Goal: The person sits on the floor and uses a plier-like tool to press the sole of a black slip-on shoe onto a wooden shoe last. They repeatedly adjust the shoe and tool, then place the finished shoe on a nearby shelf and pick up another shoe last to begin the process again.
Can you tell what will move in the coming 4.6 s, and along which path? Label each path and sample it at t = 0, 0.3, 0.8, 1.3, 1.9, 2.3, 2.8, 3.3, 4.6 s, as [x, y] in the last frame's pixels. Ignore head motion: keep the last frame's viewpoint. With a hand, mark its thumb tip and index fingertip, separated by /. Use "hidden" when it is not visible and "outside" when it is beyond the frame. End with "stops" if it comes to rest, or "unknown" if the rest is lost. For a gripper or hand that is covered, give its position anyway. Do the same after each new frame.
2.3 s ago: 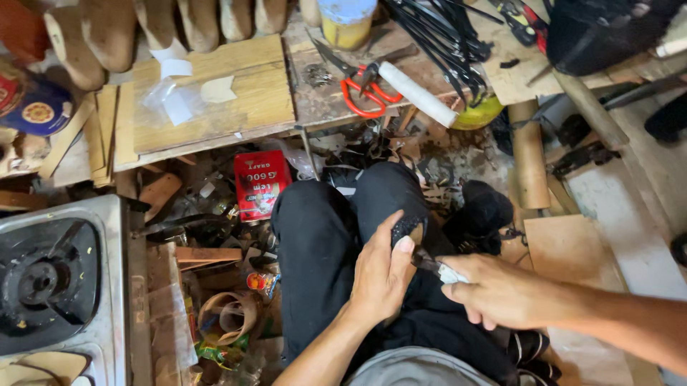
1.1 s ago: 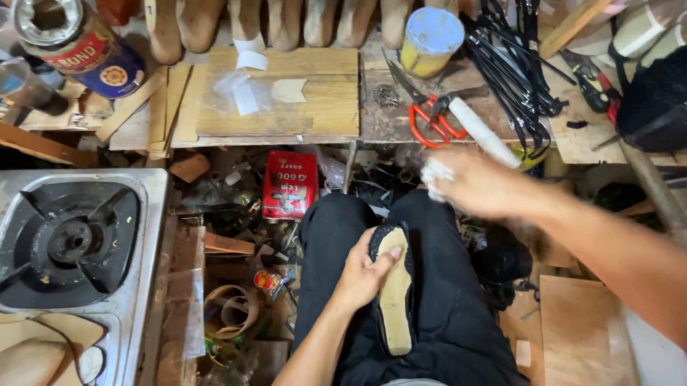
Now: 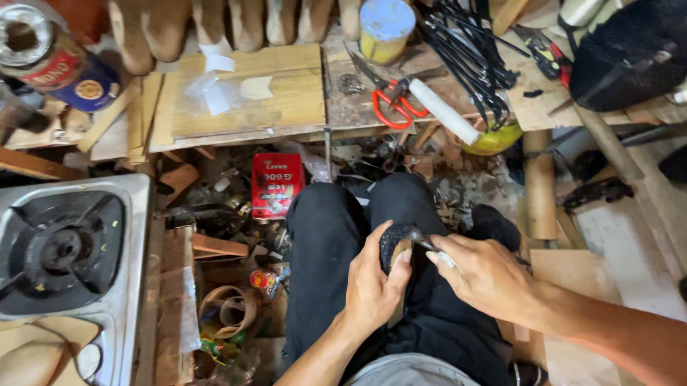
black woven shoe on a wooden last: [397, 268] [371, 216] [360, 224] [383, 238] [377, 227] [372, 226] [388, 236] [379, 240] [372, 242]
pliers with white-wrapped handles: [439, 254] [408, 206] [378, 220] [426, 244] [407, 224] [391, 242] [422, 243] [406, 255] [401, 258]
left hand: [405, 253]/[390, 222] [378, 210]/[357, 177] [338, 195]/[348, 183] [387, 231]/[377, 205] [365, 218]/[367, 191] [364, 213]/[371, 199] [389, 240]/[378, 202] [372, 236]/[368, 209] [370, 250]/[361, 212]
right hand: [432, 260]/[429, 244] [415, 218]/[397, 184] [387, 229]/[374, 195] [428, 257]/[415, 246] [417, 236]/[397, 198] [395, 254]/[388, 213] [441, 260]/[414, 217] [403, 269]/[396, 242] [403, 266]/[391, 235]

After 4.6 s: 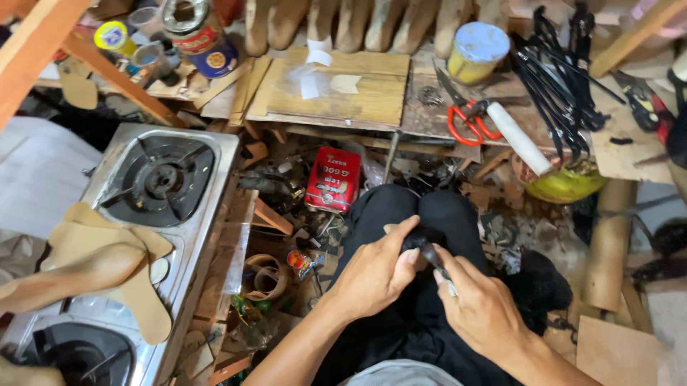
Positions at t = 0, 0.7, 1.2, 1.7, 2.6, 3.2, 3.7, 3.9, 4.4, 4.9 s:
pliers with white-wrapped handles: [440, 272] [450, 273] [428, 270] [435, 278] [425, 289] [424, 297] [429, 323] [439, 307] [427, 301] [429, 309]
left hand: [413, 253]/[413, 217] [416, 262]/[414, 217] [408, 245]/[412, 217] [405, 250]/[410, 216] [399, 261]/[405, 231] [405, 274]/[406, 241] [401, 287]/[402, 254] [399, 290]/[402, 255] [397, 276]/[404, 244] [392, 286]/[399, 255]
right hand: [440, 281]/[436, 248] [464, 293]/[443, 242] [432, 280]/[427, 236] [444, 291]/[433, 244] [425, 300]/[424, 261] [427, 309]/[427, 272] [431, 325]/[417, 326] [431, 320]/[421, 315] [426, 309]/[433, 305] [428, 321]/[433, 329]

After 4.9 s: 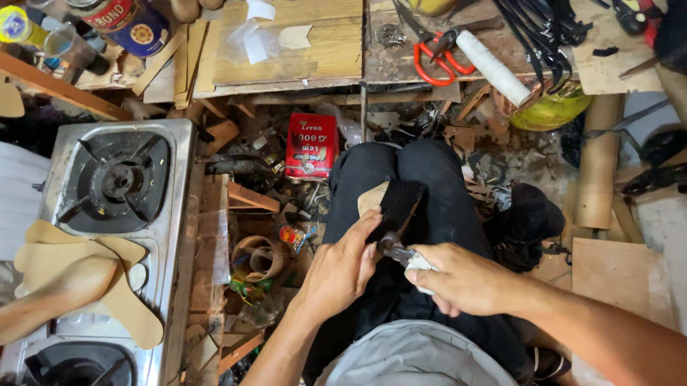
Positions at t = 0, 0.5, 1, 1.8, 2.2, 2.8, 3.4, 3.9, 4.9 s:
black woven shoe on a wooden last: [392, 212] [379, 209] [374, 207] [405, 218] [408, 212] [404, 210] [405, 207] [405, 209] [393, 217]
pliers with white-wrapped handles: [416, 264] [417, 245] [381, 250] [405, 277] stops
hammer with a white handle: [486, 62] [486, 62] [486, 62] [487, 55] [470, 203] [526, 163] [496, 184] [461, 168] [496, 67]
left hand: [371, 249]/[374, 217] [353, 220]/[357, 199] [337, 217]/[338, 193] [416, 150]/[411, 154] [428, 147]/[429, 140] [397, 130]/[421, 141] [398, 124]/[418, 131] [397, 122]/[423, 129] [371, 160]/[394, 164]
right hand: [414, 277]/[421, 283] [408, 251]/[406, 243] [375, 254]/[385, 256] [472, 56]/[479, 19] [466, 208]/[484, 188] [497, 185]/[512, 153] [469, 186]/[469, 187] [450, 192]/[458, 171] [417, 276]/[415, 260]

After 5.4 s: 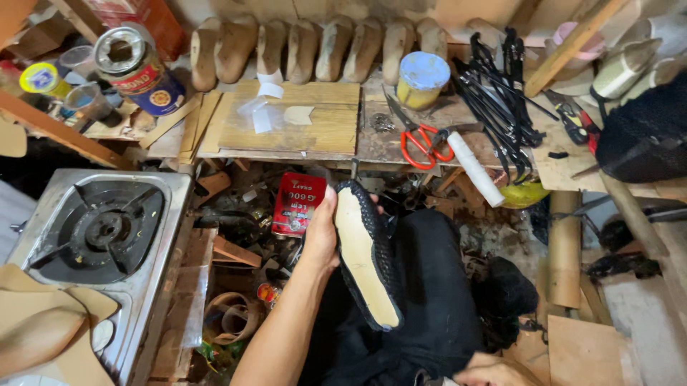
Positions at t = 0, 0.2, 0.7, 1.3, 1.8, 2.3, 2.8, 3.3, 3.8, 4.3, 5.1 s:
black woven shoe on a wooden last: [366, 255] [396, 272] [393, 288] [410, 330] [397, 324] [404, 317] [408, 314] [412, 320] [409, 325] [406, 323] [383, 332]
pliers with white-wrapped handles: [445, 382] [446, 383] outside outside outside outside outside outside outside outside outside
left hand: [329, 187]/[370, 197] [347, 190]/[384, 186] [350, 202]/[392, 209] [379, 251]/[393, 249] [406, 336]/[401, 262] [420, 299]/[395, 244] [423, 300]/[402, 244] [430, 310]/[419, 253] [429, 304]/[425, 264] [410, 305]/[411, 264] [368, 293]/[393, 302]
right hand: outside/[437, 376] [442, 332]/[425, 300] [393, 354]/[419, 316] [409, 358]/[428, 301] [417, 315]/[415, 278] [425, 280]/[424, 265] [434, 270]/[437, 259] [438, 279]/[435, 271] [432, 291]/[434, 280] [431, 305]/[433, 290] outside/[442, 383]

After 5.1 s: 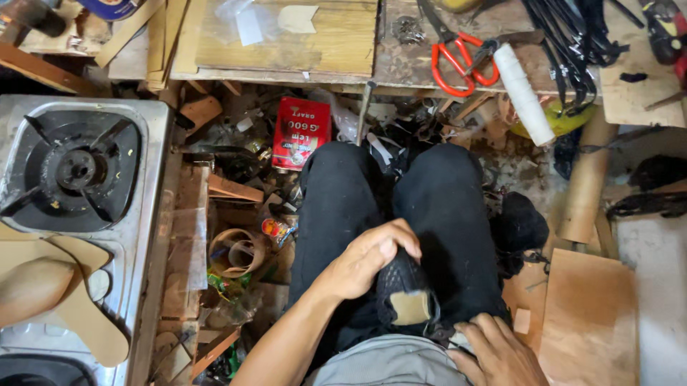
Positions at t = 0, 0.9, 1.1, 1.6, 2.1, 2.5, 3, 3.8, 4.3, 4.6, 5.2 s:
black woven shoe on a wooden last: [406, 287] [430, 286] [435, 289] [435, 290] [417, 269] [398, 206] [409, 199] [407, 203] [408, 200] stops
pliers with white-wrapped handles: [459, 340] [484, 305] [471, 298] [468, 287] [454, 281] [436, 260] [408, 244] [402, 254] [393, 246] [426, 244] [423, 227]
left hand: [390, 246]/[416, 253] [406, 287]/[442, 208] [443, 276]/[448, 217] [443, 272]/[448, 217] [408, 255]/[419, 211] [364, 218]/[354, 192] [370, 227]/[368, 207] [361, 237]/[368, 213] [381, 222]/[383, 203] [386, 222]/[398, 198] [387, 211]/[399, 185]
right hand: [452, 352]/[457, 324] [489, 327]/[464, 293] [482, 324]/[449, 286] [459, 291]/[458, 273] [448, 289]/[443, 267] [429, 262]/[426, 245] [408, 253]/[407, 222] [398, 261]/[403, 229] [398, 258]/[401, 235] [426, 251]/[420, 238] [422, 240]/[428, 240]

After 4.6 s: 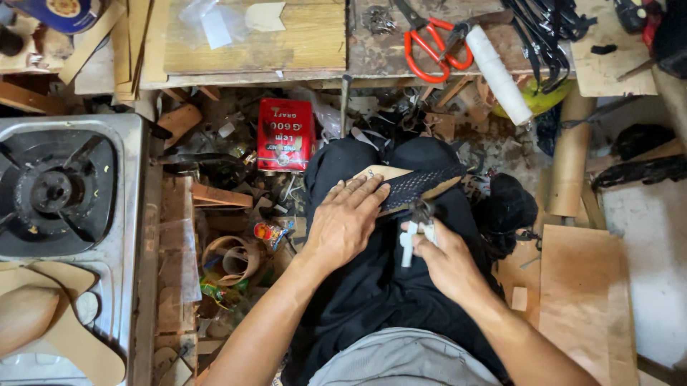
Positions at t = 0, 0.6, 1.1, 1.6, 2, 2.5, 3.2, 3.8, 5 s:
pliers with white-wrapped handles: [416, 232] [411, 215] [455, 220] [436, 201] [373, 254] [378, 248] [376, 251] [374, 247] [407, 221]
left hand: [374, 213]/[384, 188] [375, 202]/[384, 175] [373, 198]/[381, 173] [356, 213]/[368, 180] [349, 221]/[364, 191] [345, 229]/[364, 195] [347, 227]/[367, 194] [347, 228]/[365, 196] [351, 219]/[359, 193]
right hand: [417, 238]/[410, 226] [412, 227]/[418, 227] [438, 210]/[439, 195] [428, 213]/[429, 214] [372, 247]/[357, 246] [371, 244]/[357, 235] [370, 247]/[359, 241] [364, 242]/[356, 237] [402, 221]/[393, 220]

